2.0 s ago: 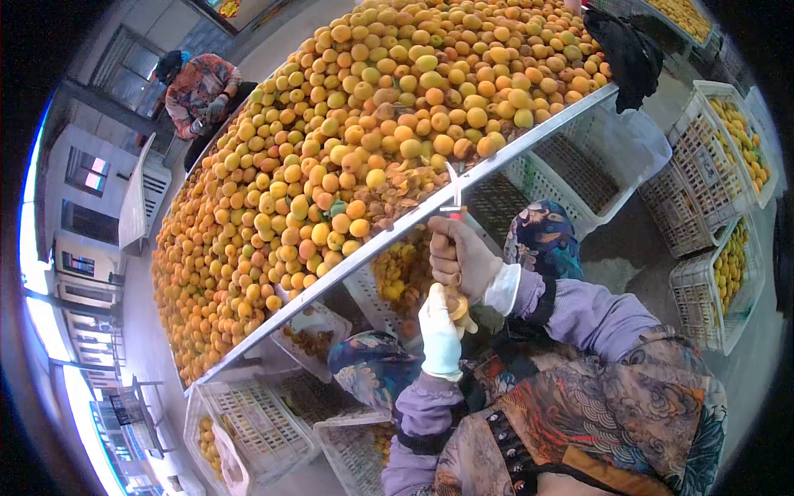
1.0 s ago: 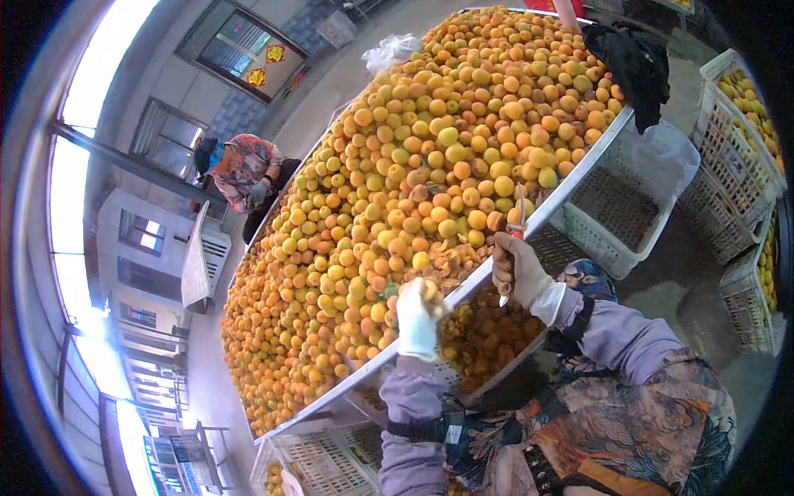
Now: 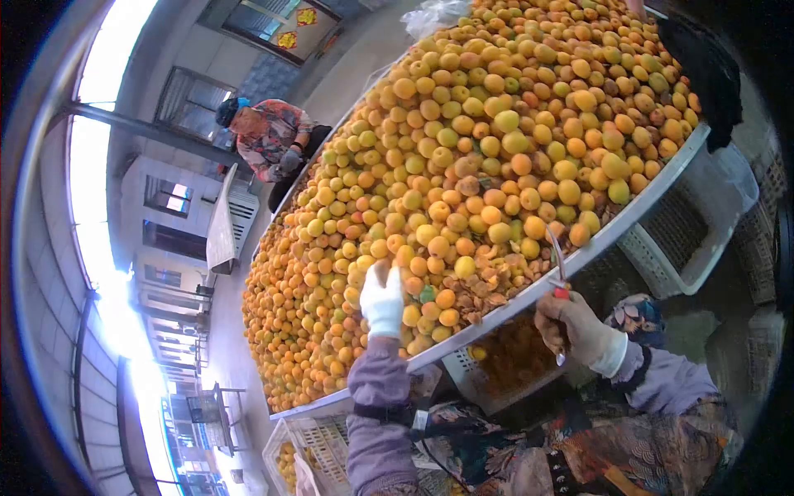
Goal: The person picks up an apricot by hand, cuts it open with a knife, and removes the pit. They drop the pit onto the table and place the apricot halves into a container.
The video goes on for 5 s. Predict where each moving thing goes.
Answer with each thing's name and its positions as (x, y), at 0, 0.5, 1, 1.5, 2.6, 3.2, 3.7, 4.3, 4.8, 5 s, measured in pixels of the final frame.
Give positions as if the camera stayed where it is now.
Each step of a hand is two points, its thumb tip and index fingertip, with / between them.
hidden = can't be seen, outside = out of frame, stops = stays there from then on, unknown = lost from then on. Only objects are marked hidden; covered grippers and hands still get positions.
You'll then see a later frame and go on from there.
red-handled pitting knife: (561, 289) (548, 297) (524, 314) (495, 370) (514, 410) (509, 414) (511, 402) (509, 401) (504, 399) (498, 406)
yellow-orange apricot: hidden (394, 239) (375, 280) (461, 368) (487, 402) (486, 400) (490, 396) (492, 383) stops
left hand: (399, 270)/(386, 263) (403, 236)/(386, 235) (369, 291)/(375, 276) (444, 384)/(451, 352) (491, 418)/(481, 383) (491, 415)/(477, 381) (481, 406)/(482, 376) (478, 388)/(495, 372) (484, 388)/(488, 366) (486, 388)/(487, 364)
right hand: (543, 301)/(546, 316) (531, 313)/(534, 320) (519, 319)/(514, 323) (505, 379)/(503, 388) (519, 420)/(522, 431) (515, 424)/(519, 437) (512, 409)/(512, 425) (510, 412)/(509, 419) (511, 406)/(514, 417) (508, 407)/(514, 425)

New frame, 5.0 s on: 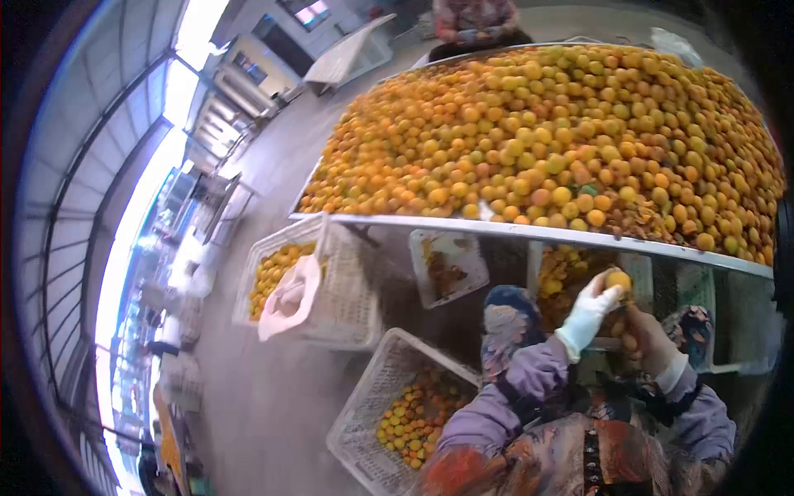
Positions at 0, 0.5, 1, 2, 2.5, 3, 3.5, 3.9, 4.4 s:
red-handled pitting knife: (624, 303) (626, 295) (624, 298) (644, 276) (632, 264) (645, 257) (635, 266) (660, 265) (680, 264)
yellow-orange apricot: (617, 284) (617, 281) (617, 285) (628, 294) (615, 293) (602, 293) (618, 289) (612, 298) (626, 328)
left hand: (615, 284)/(617, 271) (616, 280)/(620, 274) (618, 278)/(620, 278) (638, 294)/(628, 282) (609, 272)/(619, 282) (589, 270)/(616, 282) (626, 306)/(618, 271) (616, 314)/(613, 283) (629, 343)/(631, 313)
right hand: (634, 307)/(621, 332) (633, 300)/(620, 320) (630, 304)/(617, 326) (636, 276)/(630, 277) (621, 275)/(626, 278) (636, 257)/(630, 259) (630, 270)/(620, 269) (651, 267)/(643, 266) (667, 266)/(659, 289)

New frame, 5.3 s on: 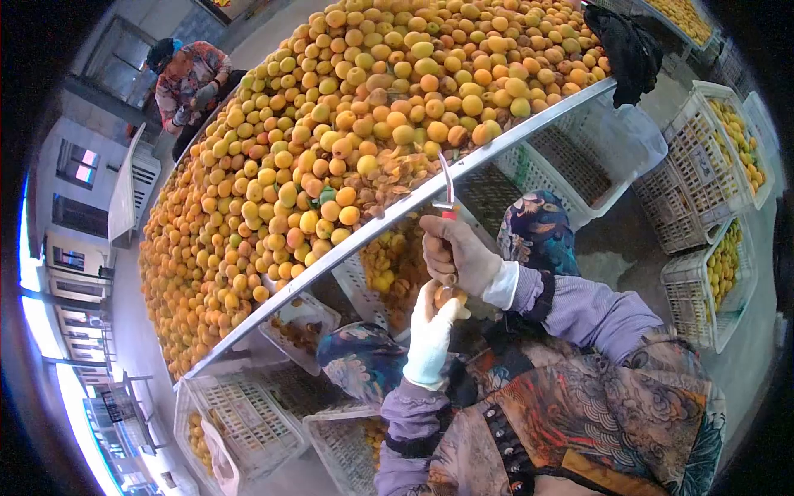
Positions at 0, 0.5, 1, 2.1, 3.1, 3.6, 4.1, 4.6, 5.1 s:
red-handled pitting knife: (449, 210) (458, 152) (451, 175) (429, 195) (431, 288) (420, 290) (429, 293) (427, 290) (428, 279)
yellow-orange apricot: (447, 298) (378, 232) hidden hidden hidden hidden hidden hidden hidden
yellow-orange apricot: hidden hidden hidden (313, 172) (392, 286) (396, 283) (403, 276) (412, 277) (411, 268)
left hand: (452, 300)/(448, 284) (364, 215)/(386, 217) (401, 248)/(398, 245) (304, 179)/(302, 164) (390, 299)/(383, 269) (380, 291)/(396, 267) (386, 287)/(401, 264) (391, 280)/(416, 267) (398, 267)/(416, 261)
right hand: (429, 221)/(443, 245) (437, 161)/(441, 186) (432, 181)/(439, 199) (421, 202)/(415, 214) (430, 298)/(441, 313) (424, 297)/(425, 316) (430, 296)/(433, 320) (425, 293)/(422, 301) (423, 287)/(422, 306)

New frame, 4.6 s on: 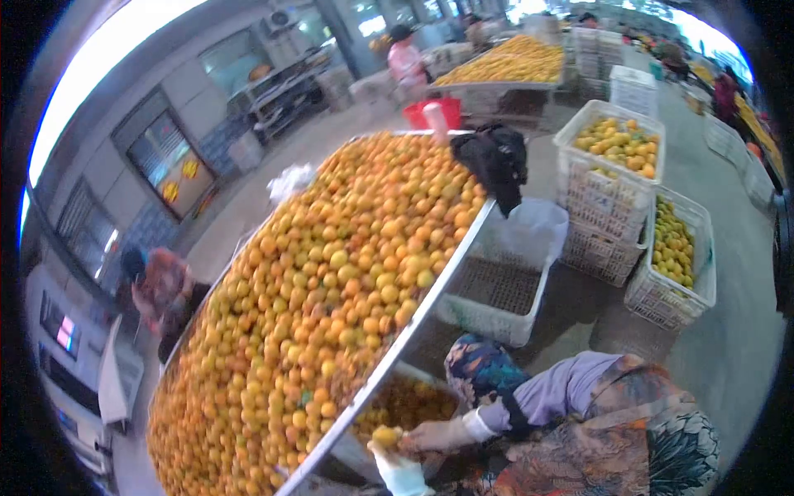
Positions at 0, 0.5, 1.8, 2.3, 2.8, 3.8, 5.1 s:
red-handled pitting knife: (402, 443) (398, 436) (389, 448) (383, 348) (403, 322) (402, 342) (391, 335)
yellow-orange apricot: (386, 438) (384, 432) (392, 416) (386, 441) (396, 420) (409, 409) (385, 403)
left hand: (370, 444)/(385, 431) (372, 435)/(385, 426) (365, 442)/(377, 432) (371, 439)/(375, 436) (392, 415)/(395, 414) (392, 406)/(405, 394) (384, 397)/(377, 387)
right hand: (399, 446)/(404, 452) (394, 442)/(403, 454) (391, 442)/(405, 463) (389, 340)/(385, 369) (408, 320)/(400, 341) (393, 356)/(393, 368) (376, 339)/(380, 350)

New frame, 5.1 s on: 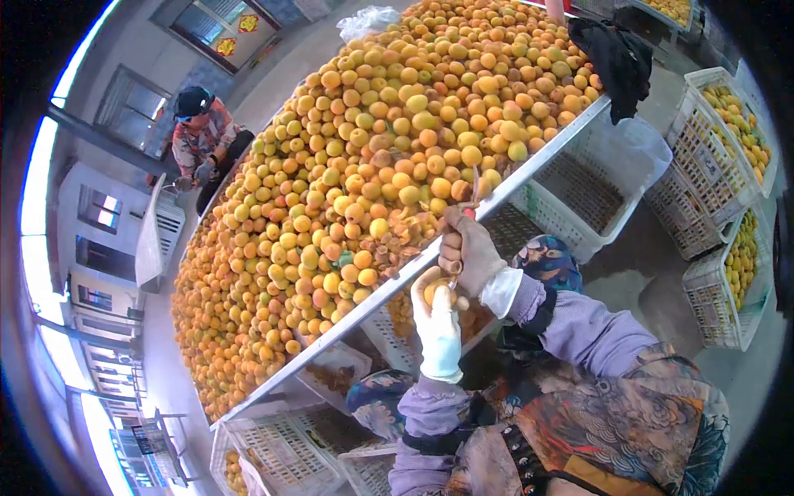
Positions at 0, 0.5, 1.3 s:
red-handled pitting knife: (470, 210) (474, 175) (447, 217)
yellow-orange apricot: (439, 294) (341, 251) hidden
left hand: (441, 286)/(435, 270) (351, 240)/(354, 241) (341, 214)/(344, 188)
right hand: (450, 210)/(452, 225) (453, 175)/(453, 191) (430, 223)/(437, 233)

